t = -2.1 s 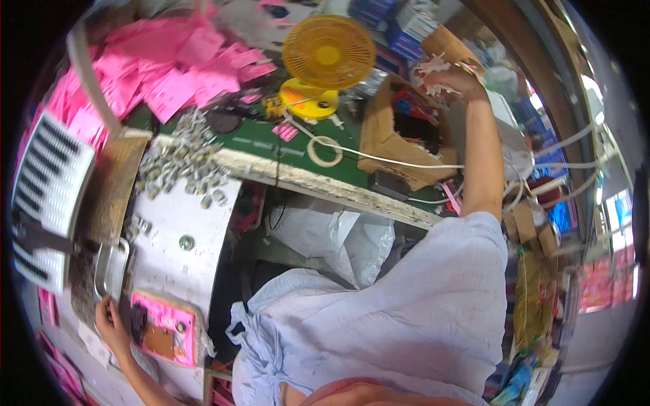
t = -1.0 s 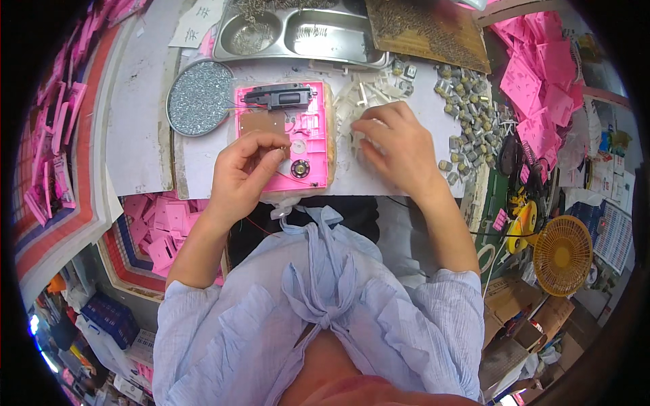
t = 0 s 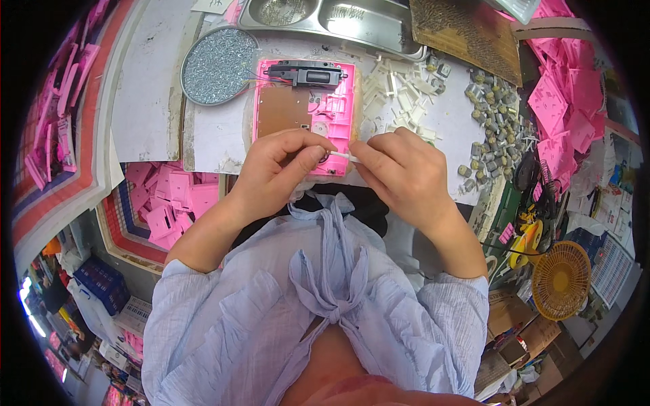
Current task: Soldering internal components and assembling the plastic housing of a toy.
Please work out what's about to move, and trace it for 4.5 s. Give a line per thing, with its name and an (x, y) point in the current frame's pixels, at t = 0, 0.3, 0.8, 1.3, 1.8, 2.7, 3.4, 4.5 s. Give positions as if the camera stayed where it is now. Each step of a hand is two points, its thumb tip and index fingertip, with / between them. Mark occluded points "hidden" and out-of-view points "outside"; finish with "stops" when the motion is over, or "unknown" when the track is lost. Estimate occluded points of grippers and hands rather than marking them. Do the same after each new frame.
white plastic button with stem: (347, 156) (334, 163) (401, 188) (422, 138) (444, 134) (431, 147) (424, 154) (330, 131)
left hand: (318, 152)/(330, 151) (324, 176)/(327, 174) (210, 263)/(216, 267) (240, 260)/(242, 264) (240, 266)/(240, 269) (226, 173)/(211, 177) (335, 119)/(327, 114) (308, 111)/(303, 106)
right hand: (364, 166)/(357, 146) (355, 182)/(339, 157) (377, 197)/(371, 172) (418, 147)/(398, 123) (457, 143)/(426, 106) (424, 168)/(421, 134) (413, 173)/(419, 141) (349, 143)/(344, 125)

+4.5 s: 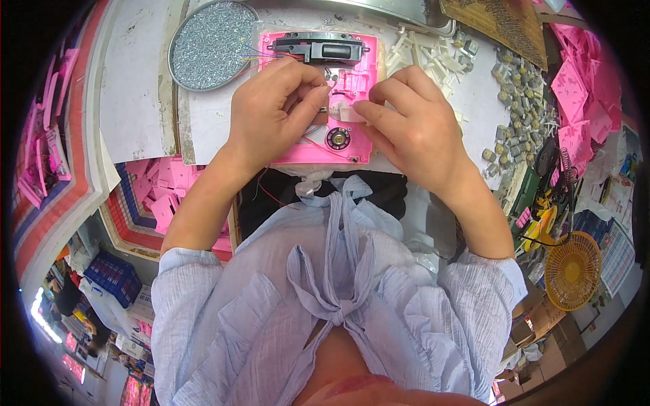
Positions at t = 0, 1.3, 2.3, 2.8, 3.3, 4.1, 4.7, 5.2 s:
small silver motor: hidden (433, 131) (459, 169) (475, 151) (451, 132) (389, 148) (373, 162) (357, 157)
left hand: (324, 90)/(318, 85) (439, 123)/(414, 113) (476, 2)/outside outside (400, 132)/(400, 124) (369, 165)/(375, 134) (352, 165)/(357, 156) (339, 161)/(338, 150)
right hand: (372, 126)/(367, 107) (437, 145)/(451, 133) (473, 180)/(475, 172) (480, 165)/(479, 163) (460, 143)/(457, 122) (391, 166)/(383, 125) (374, 184)/(377, 150) (364, 175)/(366, 159)

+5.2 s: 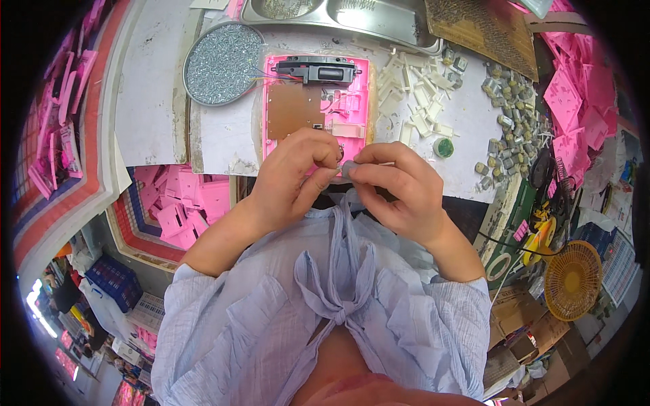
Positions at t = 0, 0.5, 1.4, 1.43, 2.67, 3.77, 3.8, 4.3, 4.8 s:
small silver motor: (349, 170) (371, 147) (353, 102) (352, 102) hidden (350, 102) stops
black soldering iron: (567, 201) (567, 201) (567, 201) (567, 201) (567, 201) (567, 201) (567, 201) (562, 208) (526, 219)
left hand: (333, 173)/(331, 163) (330, 117)/(329, 101) (281, 97)/(277, 80) (279, 98)/(275, 82) (279, 116)/(275, 110) (338, 95)/(340, 92) (335, 95)/(336, 91) (336, 94)/(336, 91) (336, 113)/(337, 105)
right hand: (356, 186)/(355, 170) (379, 158)/(383, 139) (360, 113)/(359, 96) (360, 113)/(359, 96) (309, 94)/(301, 83) (406, 118)/(410, 100) (425, 125)/(431, 107) (575, 222)/(572, 210) (531, 223)/(533, 216)

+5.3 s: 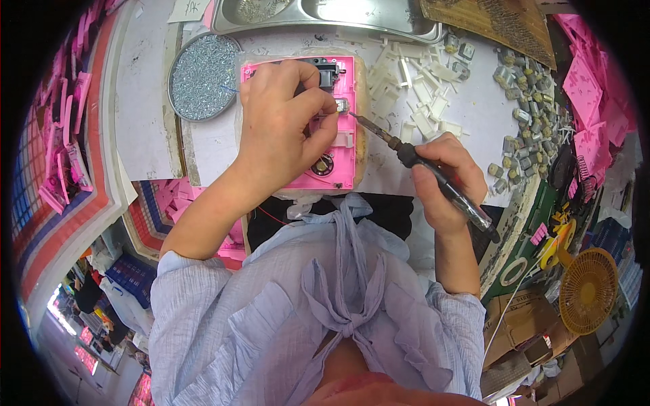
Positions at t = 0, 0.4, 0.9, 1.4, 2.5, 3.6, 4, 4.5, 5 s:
black soldering iron: (427, 171) (423, 169) (426, 175) (433, 168) (418, 177) (416, 167) (417, 167) (401, 164) (243, 92)
left hand: (326, 118)/(326, 111) (326, 117)/(326, 110) (326, 116)/(325, 111) (330, 107)/(327, 101) (331, 106)/(329, 102) (255, 113)/(248, 107) (261, 120)/(257, 106) (273, 100)/(272, 95) (287, 106)/(288, 99)
right hand: (410, 168)/(421, 149) (404, 165)/(416, 145) (407, 169)/(421, 151) (413, 162)/(428, 143) (398, 166)/(407, 153) (412, 157)/(429, 139) (410, 158)/(428, 139) (402, 155)/(421, 131) (302, 96)/(298, 36)

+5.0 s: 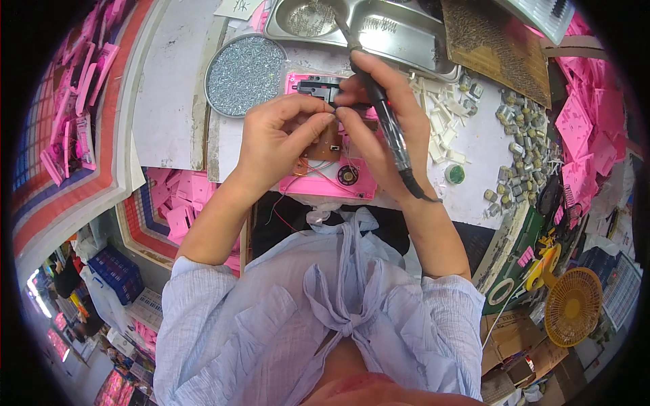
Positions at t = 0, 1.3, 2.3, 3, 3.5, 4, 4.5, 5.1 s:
black soldering iron: (376, 96) (404, 169) (410, 168) (407, 163) (406, 161) (424, 175) (436, 175) (461, 185)
left hand: (326, 119)/(326, 112) (328, 114)/(319, 110) (328, 112)/(319, 109) (334, 114)/(324, 113) (332, 111)/(324, 111) (332, 110)/(321, 111) (331, 112)/(323, 108) (349, 155)/(348, 145)
right hand: (344, 112)/(355, 59) (393, 166)/(393, 149) (395, 167)/(399, 146) (389, 159)/(388, 141) (388, 156)/(387, 139) (410, 170)/(416, 152) (427, 176)/(436, 152) (452, 183)/(463, 165)

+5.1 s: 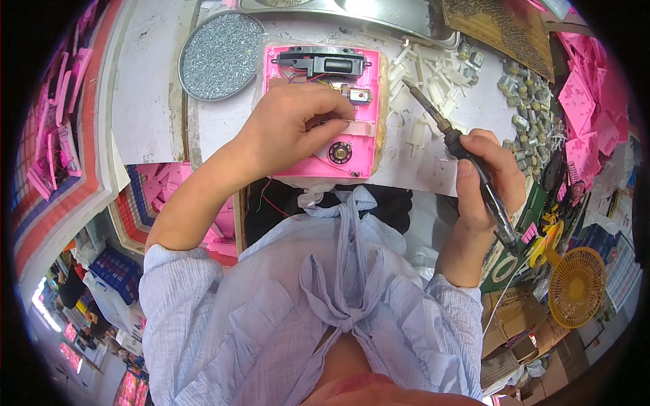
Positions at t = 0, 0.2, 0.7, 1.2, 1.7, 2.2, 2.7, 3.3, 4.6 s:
black soldering iron: (466, 160) (458, 176) (420, 189) (422, 186) (449, 182) (427, 190) (421, 186) (491, 194) (570, 206)
left hand: (339, 130)/(337, 119) (337, 136)/(338, 126) (331, 140)/(335, 130) (330, 140)/(334, 132) (334, 141)/(342, 131) (332, 144)/(338, 134) (331, 145)/(338, 136) (331, 147)/(336, 137) (303, 159)/(306, 128)
right hand: (456, 157)/(469, 137) (450, 177)/(456, 156) (409, 191)/(407, 173) (409, 187)/(407, 168) (443, 186)/(449, 164) (414, 194)/(414, 172) (409, 191)/(407, 169) (490, 202)/(492, 175) (564, 214)/(557, 199)

